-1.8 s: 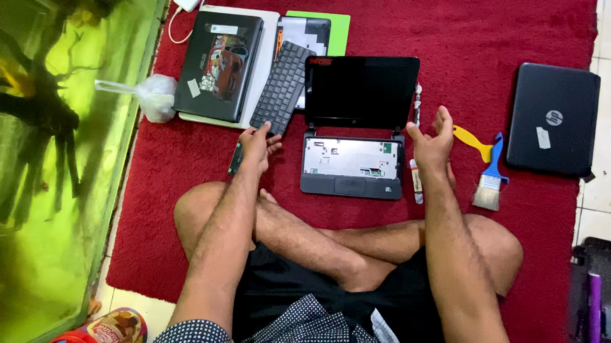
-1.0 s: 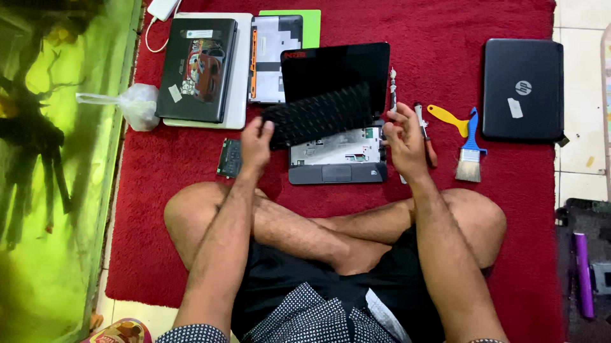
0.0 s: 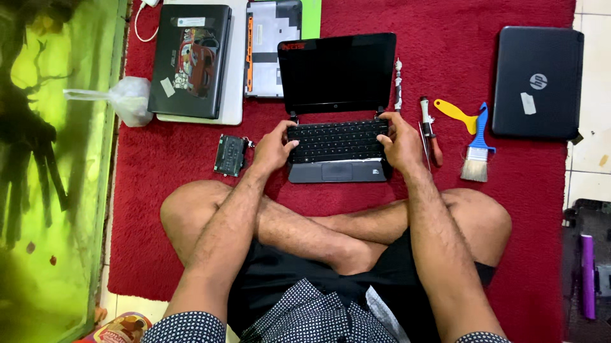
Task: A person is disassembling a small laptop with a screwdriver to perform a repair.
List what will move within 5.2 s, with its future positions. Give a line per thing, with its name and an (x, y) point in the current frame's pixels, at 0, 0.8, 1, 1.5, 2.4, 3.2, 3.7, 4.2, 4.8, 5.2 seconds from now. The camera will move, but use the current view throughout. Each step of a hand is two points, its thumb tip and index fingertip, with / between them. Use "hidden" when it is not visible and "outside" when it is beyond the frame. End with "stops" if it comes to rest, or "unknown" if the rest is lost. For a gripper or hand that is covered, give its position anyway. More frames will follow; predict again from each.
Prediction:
left hand: (296, 144)/(296, 126) (297, 143)/(298, 124) (298, 143)/(298, 126) (294, 146)/(288, 138) (294, 142)/(292, 142) (296, 140)/(294, 144) (298, 158)/(293, 164) (294, 152)/(289, 155) (296, 155)/(285, 142) (329, 183)/(325, 148)
right hand: (379, 138)/(379, 117) (379, 142)/(381, 121) (379, 143)/(381, 123) (381, 138)/(389, 130) (366, 141)/(372, 126) (354, 144)/(345, 136) (385, 154)/(393, 143) (383, 141)/(387, 140) (387, 143)/(391, 135) (372, 140)/(369, 133)

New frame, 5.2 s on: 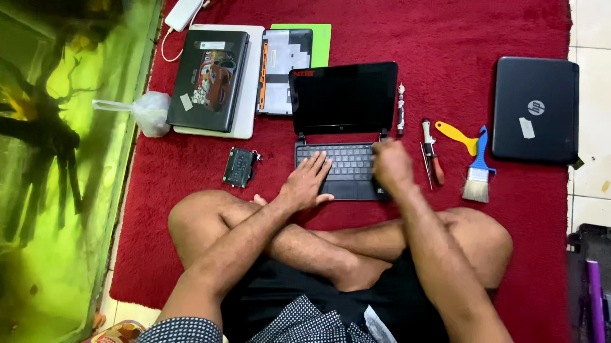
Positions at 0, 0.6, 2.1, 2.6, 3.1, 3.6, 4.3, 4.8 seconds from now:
black laptop keyboard: (342, 162) (340, 163) (358, 180) hidden hidden hidden hidden hidden
small black netbook: (344, 131) (344, 131) (354, 156) (343, 164) (339, 165) stops
left hand: (333, 196)/(330, 162) (323, 181)/(332, 163) (288, 191)/(309, 173) (288, 151)/(290, 154) (293, 149)/(287, 138) (293, 159)/(287, 139) (297, 171)/(291, 147) (298, 169)/(292, 150)
right hand: (376, 157)/(373, 150) (340, 183)/(342, 153) (404, 128)/(406, 111) (391, 164)/(390, 163) (389, 182)/(387, 159) (385, 180)/(387, 163) (375, 154)/(373, 139) (358, 148)/(359, 146)

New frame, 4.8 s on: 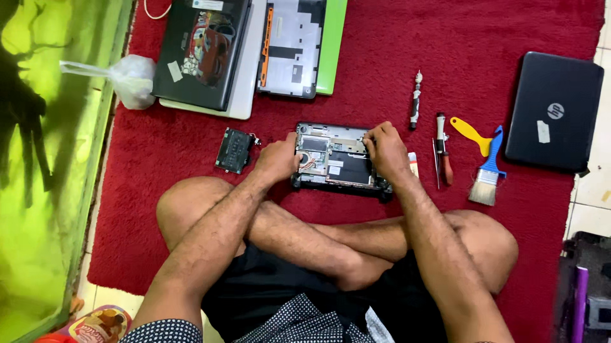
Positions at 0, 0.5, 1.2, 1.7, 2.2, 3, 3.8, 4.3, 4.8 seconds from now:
right hand: (366, 141)/(368, 138) (366, 140)/(371, 140) (366, 139)/(370, 138) (366, 155)/(364, 143) (364, 157)/(362, 142) (365, 141)/(362, 136) (368, 143)/(366, 137) (368, 142)/(368, 136) (366, 147)/(364, 143)

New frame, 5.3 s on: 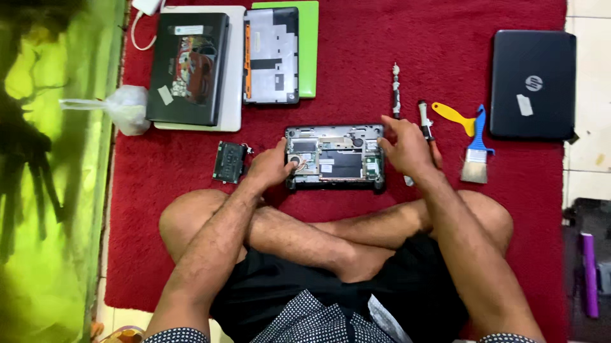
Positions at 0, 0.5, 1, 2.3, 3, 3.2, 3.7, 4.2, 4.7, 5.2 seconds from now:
left hand: (296, 165)/(285, 141) (296, 167)/(284, 143) (331, 156)/(330, 140) (376, 153)/(376, 149) (367, 150)/(361, 117) (366, 153)/(358, 116) (369, 155)/(358, 118) (372, 154)/(358, 118) (372, 154)/(361, 120) (372, 154)/(362, 123)
right hand: (381, 143)/(380, 120) (378, 148)/(376, 142) (377, 151)/(380, 148) (376, 151)/(376, 146) (375, 153)/(376, 149) stops

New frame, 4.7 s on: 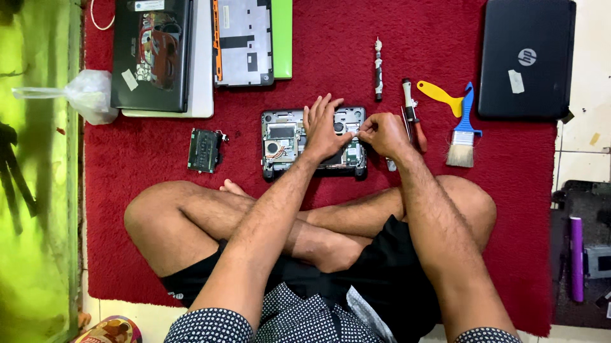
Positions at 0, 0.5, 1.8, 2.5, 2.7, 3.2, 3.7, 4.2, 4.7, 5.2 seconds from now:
left hand: (354, 136)/(342, 99) (354, 136)/(343, 102) (354, 137)/(356, 129) (353, 139)/(358, 134) (354, 139)/(358, 134) (354, 137)/(354, 132) (352, 134)/(353, 130) (352, 139)/(352, 133) (348, 134)/(349, 117) (350, 136)/(350, 118)

